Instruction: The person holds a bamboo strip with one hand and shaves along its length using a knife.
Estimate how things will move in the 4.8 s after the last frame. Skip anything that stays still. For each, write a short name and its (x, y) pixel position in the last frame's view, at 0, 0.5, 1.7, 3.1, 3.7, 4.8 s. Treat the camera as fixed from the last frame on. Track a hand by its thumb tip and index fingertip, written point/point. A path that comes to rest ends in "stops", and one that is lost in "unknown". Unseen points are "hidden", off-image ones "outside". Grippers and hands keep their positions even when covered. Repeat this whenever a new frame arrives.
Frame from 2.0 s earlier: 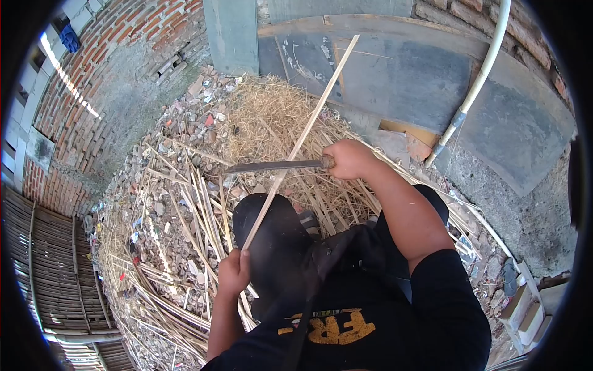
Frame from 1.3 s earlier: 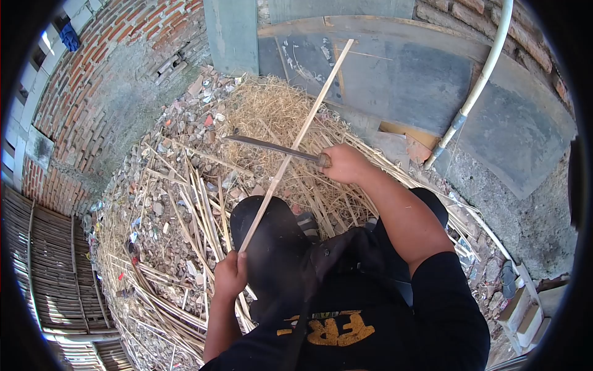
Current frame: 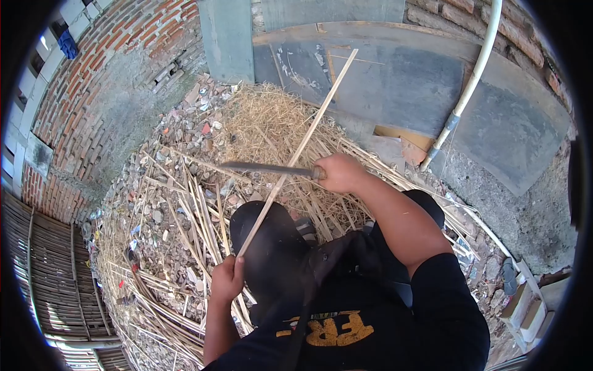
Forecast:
long thin bamboo strip: (296, 156) (296, 159) (289, 158) (289, 153) (290, 158) (290, 170)
long knife with wooden handle: (273, 169) (290, 138) (277, 166) (272, 172) (274, 177) (273, 184)
right hand: (322, 182)/(321, 175) (328, 165)/(329, 155) (324, 183)/(323, 176) (320, 185)/(318, 176) (328, 182)/(320, 172) (322, 187)/(320, 175)

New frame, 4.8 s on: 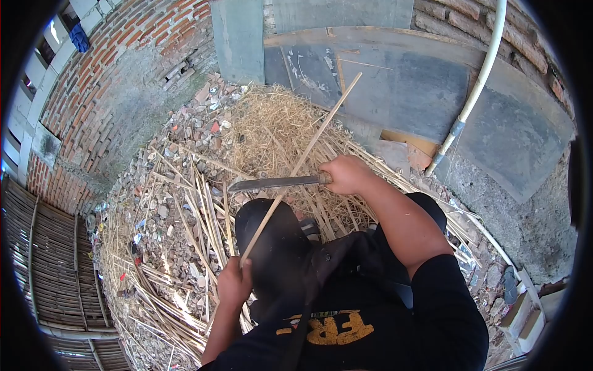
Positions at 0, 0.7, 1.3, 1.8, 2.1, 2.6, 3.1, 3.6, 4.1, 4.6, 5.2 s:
long thin bamboo strip: (296, 169) (297, 157) (299, 160) (300, 161) (298, 162) (300, 170) (297, 162) stops
long knife with wooden handle: (280, 182) (274, 182) (269, 195) (268, 201) (286, 150) (281, 164) (265, 186) (265, 181) (290, 142) (265, 187) (286, 142)
right hand: (328, 187)/(326, 175) (321, 191)/(322, 178) (314, 200)/(317, 188) (318, 200)/(317, 190) (323, 175)/(326, 165) (323, 183)/(324, 178) (313, 194)/(313, 187) (317, 191)/(316, 187) (332, 168)/(329, 161) (316, 193)/(316, 185) (326, 167)/(326, 160)

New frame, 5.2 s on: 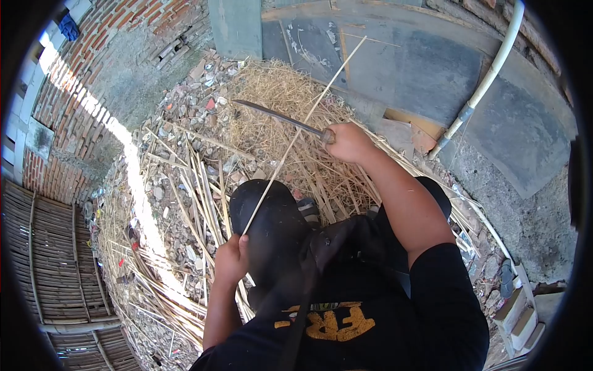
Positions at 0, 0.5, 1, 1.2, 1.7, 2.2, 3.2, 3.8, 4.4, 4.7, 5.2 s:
long thin bamboo strip: (297, 135) (298, 137) (300, 135) (295, 136) (300, 136) (303, 136) (305, 142) stops
long knife with wooden handle: (284, 118) (277, 136) (267, 156) (274, 142) (273, 147) (275, 145) (275, 148) (274, 147) (282, 136) (332, 115) (272, 160)
right hand: (328, 146)/(328, 138) (325, 157)/(325, 153) (320, 168)/(321, 160) (324, 161)/(322, 154) (327, 161)/(326, 153) (326, 164)/(326, 155) (328, 165)/(326, 156) (330, 164)/(325, 156) (332, 160)/(331, 148) (339, 142)/(342, 134) (325, 168)/(324, 156)

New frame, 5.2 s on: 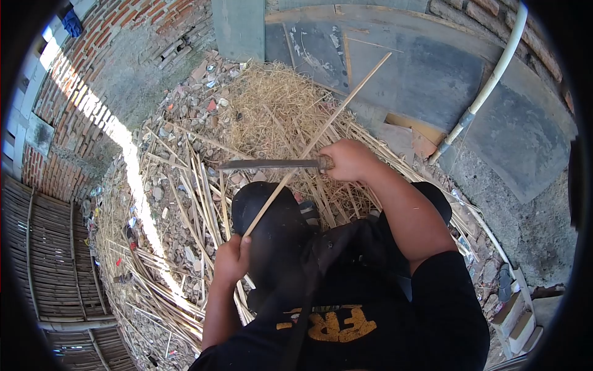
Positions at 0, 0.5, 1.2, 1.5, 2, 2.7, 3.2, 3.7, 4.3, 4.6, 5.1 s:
long thin bamboo strip: (310, 147) (313, 143) (312, 142) (309, 147) (310, 140) (304, 131) (306, 135) (302, 135) (304, 134) (297, 135) (302, 139)
long knife with wooden handle: (275, 163) (272, 168) (273, 172) (315, 105) (274, 176) (268, 171) (268, 173) (273, 159) (266, 181) (262, 175) (261, 180)
right hand: (328, 172)/(327, 160) (327, 176)/(327, 166) (331, 172)/(328, 165) (344, 143)/(347, 131) (329, 178)/(324, 168) (326, 177)/(322, 167) (323, 177)/(323, 166) (328, 173)/(329, 164) (318, 182)/(320, 174) (314, 181)/(314, 173) (319, 182)/(316, 176)

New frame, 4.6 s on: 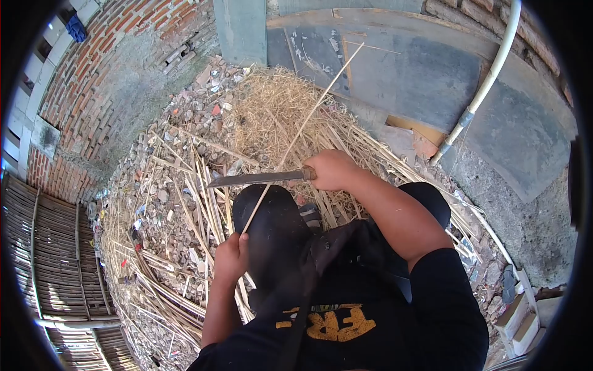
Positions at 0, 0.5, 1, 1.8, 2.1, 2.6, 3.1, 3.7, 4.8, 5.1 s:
long thin bamboo strip: (296, 138) (301, 141) (311, 143) (308, 128) (303, 123) (304, 122) (300, 130) (307, 123) (304, 119) (307, 116)
long knife with wooden handle: (262, 177) (261, 182) (257, 194) (255, 194) (263, 170) (260, 177) (277, 137) (256, 198) (269, 161) (255, 198)
left hand: (244, 234)/(239, 247) (249, 234)/(244, 247) (252, 235)/(247, 247) (254, 233)/(252, 245) (254, 231)/(253, 242) (256, 234)/(255, 242) (250, 242)/(249, 252) (261, 234)/(265, 251) (270, 230)/(275, 248) (270, 231)/(275, 247)
right hand: (312, 183)/(313, 175) (317, 183)/(314, 177) (310, 191)/(311, 181) (316, 186)/(313, 178) (324, 175)/(321, 168) (322, 177)/(318, 169) (334, 158)/(333, 149) (315, 190)/(312, 180) (328, 165)/(325, 156) (318, 181)/(314, 172)

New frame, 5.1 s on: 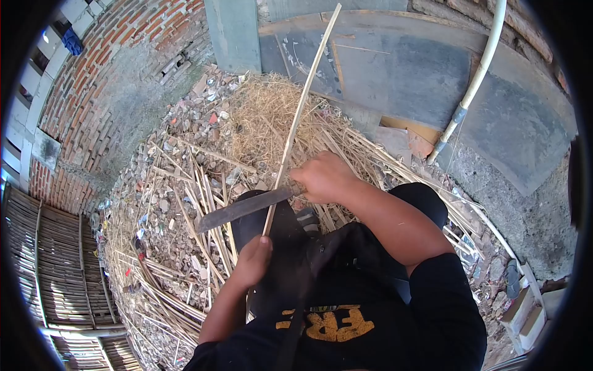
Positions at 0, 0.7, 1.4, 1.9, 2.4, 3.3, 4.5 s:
long knife with wooden handle: (248, 205) (263, 167) (262, 169) (261, 163) (258, 164) (260, 159) (251, 206)
right hand: (309, 186)/(305, 177) (322, 168)/(320, 159) (323, 168)/(319, 159) (320, 167)/(319, 157) (318, 176)/(312, 165) (319, 171)/(314, 162) (310, 185)/(307, 176)

